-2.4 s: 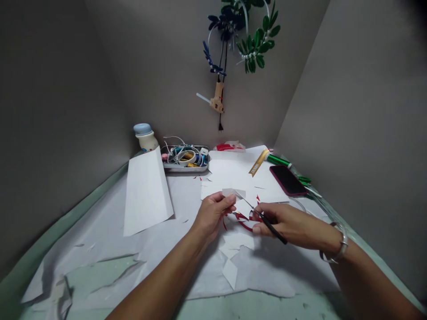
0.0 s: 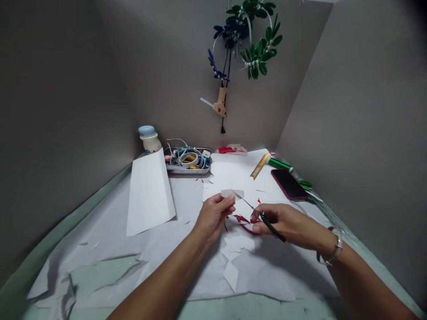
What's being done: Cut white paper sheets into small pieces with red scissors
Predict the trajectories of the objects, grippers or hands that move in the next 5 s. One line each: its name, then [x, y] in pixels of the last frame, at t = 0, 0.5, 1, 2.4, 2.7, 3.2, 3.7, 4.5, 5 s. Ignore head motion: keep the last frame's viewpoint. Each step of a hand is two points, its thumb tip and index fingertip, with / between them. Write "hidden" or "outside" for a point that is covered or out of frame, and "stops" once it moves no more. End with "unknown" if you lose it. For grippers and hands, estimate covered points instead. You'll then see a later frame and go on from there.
black-handled scissors: [260, 215] [258, 214] [258, 215] [257, 212] [259, 211] [259, 207] [261, 198] [260, 204] [272, 215]
small white paper piece: [230, 195] [230, 194] [230, 195] [230, 195] [230, 197] [246, 214] [248, 205] [245, 205] [240, 201]
left hand: [235, 197]/[235, 199] [235, 197]/[235, 197] [235, 196]/[234, 198] [236, 197]/[234, 201] [237, 199]/[237, 200] [251, 219]/[247, 223] [251, 211]/[251, 209] [248, 207]/[246, 211] [242, 203]/[241, 206]
right hand: [254, 230]/[258, 229] [251, 228]/[256, 229] [251, 227]/[255, 230] [251, 226]/[258, 226] [253, 220]/[259, 222] [254, 219]/[249, 208] [253, 210]/[252, 198] [252, 211]/[251, 200] [271, 232]/[267, 223]

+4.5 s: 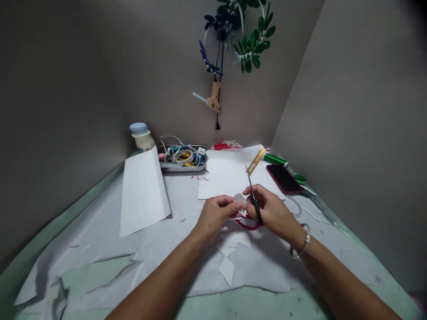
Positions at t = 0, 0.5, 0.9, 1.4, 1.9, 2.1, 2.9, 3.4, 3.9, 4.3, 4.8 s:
black-handled scissors: [254, 200] [267, 211] [266, 212] stops
right hand: [246, 207]/[246, 196] [265, 227]/[262, 219] [262, 228]/[261, 221] [261, 229]/[263, 222] stops

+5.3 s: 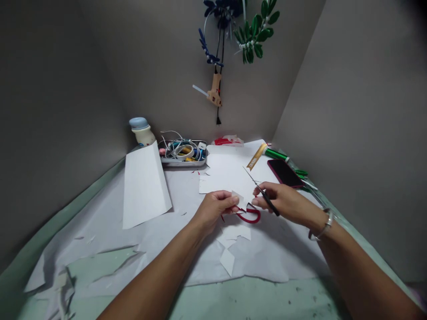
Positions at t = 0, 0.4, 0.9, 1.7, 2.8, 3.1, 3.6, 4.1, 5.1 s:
black-handled scissors: [262, 193] [255, 197] [263, 184] [264, 184] [266, 182] [269, 182] [263, 187] [258, 189] [250, 191]
small white paper piece: [240, 200] [243, 205] [252, 190] [256, 184] [249, 186] [252, 184] [246, 186] [245, 187] hidden
long white paper sheet: [230, 181] [230, 181] [230, 181] [247, 169] [240, 175] [252, 169] [256, 159] [256, 161] [256, 168]
left hand: [240, 199]/[237, 204] [247, 208]/[244, 211] [242, 208]/[233, 219] [230, 181]/[225, 181] [208, 172]/[210, 174] [233, 183]/[230, 185] [243, 185]/[240, 189] [247, 193]/[242, 193] [246, 199]/[247, 194]
right hand: [254, 205]/[256, 203] [250, 210]/[247, 201] [258, 193]/[257, 186] [258, 189]/[259, 181] [252, 189]/[258, 184] [255, 187]/[260, 182] [250, 189]/[255, 182] [246, 191]/[251, 185] [255, 199]/[247, 182]

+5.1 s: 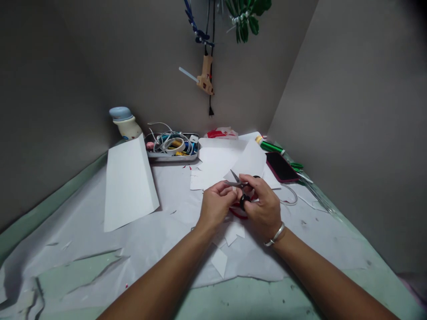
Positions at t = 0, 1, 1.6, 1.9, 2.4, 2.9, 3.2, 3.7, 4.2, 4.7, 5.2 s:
black-handled scissors: [244, 188] [262, 181] stops
long white paper sheet: [250, 163] [247, 157] [247, 155] [249, 156] [245, 155] [246, 153] [251, 151] [251, 149] [242, 156] [246, 153] [245, 154]
left hand: [239, 196]/[240, 191] [240, 188]/[229, 185] [241, 189]/[231, 187] [238, 187]/[232, 189] [237, 184]/[233, 187] [236, 185]/[234, 187] [235, 183]/[236, 189] [238, 187]/[238, 186] [236, 185]/[233, 190] [238, 187]/[237, 188] [236, 185]/[236, 184]
right hand: [248, 196]/[239, 178] [247, 182]/[254, 171] [245, 183]/[251, 173] [245, 182]/[251, 174] [246, 183]/[250, 176] [243, 184]/[249, 173] [246, 182]/[252, 173] [244, 183]/[252, 173] [250, 182]/[255, 174] [244, 183]/[249, 175] [244, 184]/[249, 174]

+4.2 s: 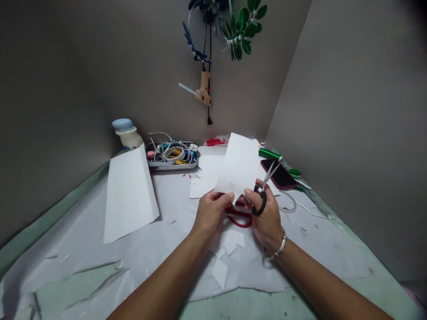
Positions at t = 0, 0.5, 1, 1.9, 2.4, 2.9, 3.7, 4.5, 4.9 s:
long white paper sheet: [240, 165] [243, 162] [243, 163] [240, 163] [233, 165] [229, 163] [228, 165] [227, 160] [228, 164]
left hand: [235, 194]/[232, 198] [236, 195]/[235, 196] [235, 193]/[235, 192] [236, 194]/[236, 189] [242, 201]/[237, 192] [233, 190]/[233, 190] [234, 195]/[233, 193] [231, 189]/[235, 188] [232, 190]/[236, 187]
right hand: [248, 191]/[253, 182] [243, 192]/[248, 183] stops

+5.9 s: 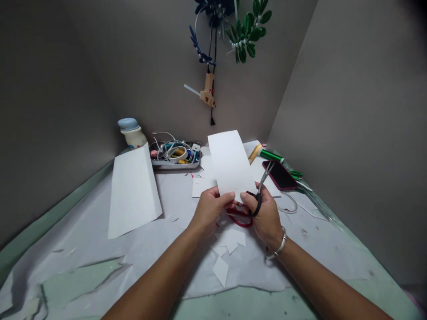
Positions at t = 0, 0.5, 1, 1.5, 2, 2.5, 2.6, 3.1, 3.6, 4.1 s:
black-handled scissors: [259, 190] [259, 191] [259, 191] [259, 191] [258, 192] [266, 198] [267, 212] [275, 213] [266, 208] [264, 208]
small white paper piece: [238, 196] [237, 196] [238, 195] [236, 195] [238, 196] [228, 191] [228, 192] [230, 192] [234, 196] [235, 197]
long white paper sheet: [231, 164] [231, 165] [229, 161] [228, 160] [226, 159] [218, 155] [218, 153] [221, 153] [228, 157] [229, 158]
left hand: [235, 193]/[237, 193] [237, 194]/[239, 191] [238, 193]/[239, 190] [233, 188]/[239, 187] [239, 195]/[237, 192] [227, 187]/[225, 185] [227, 187]/[226, 184] [229, 189]/[228, 184] [233, 192]/[232, 189] [234, 193]/[234, 190]
right hand: [243, 193]/[248, 184] [243, 192]/[247, 183] [243, 193]/[247, 184] [243, 193]/[247, 182] [242, 194]/[246, 185] [255, 213]/[249, 202] [262, 227]/[256, 221] [271, 228]/[262, 223] [261, 223]/[257, 222] [260, 221]/[257, 223]

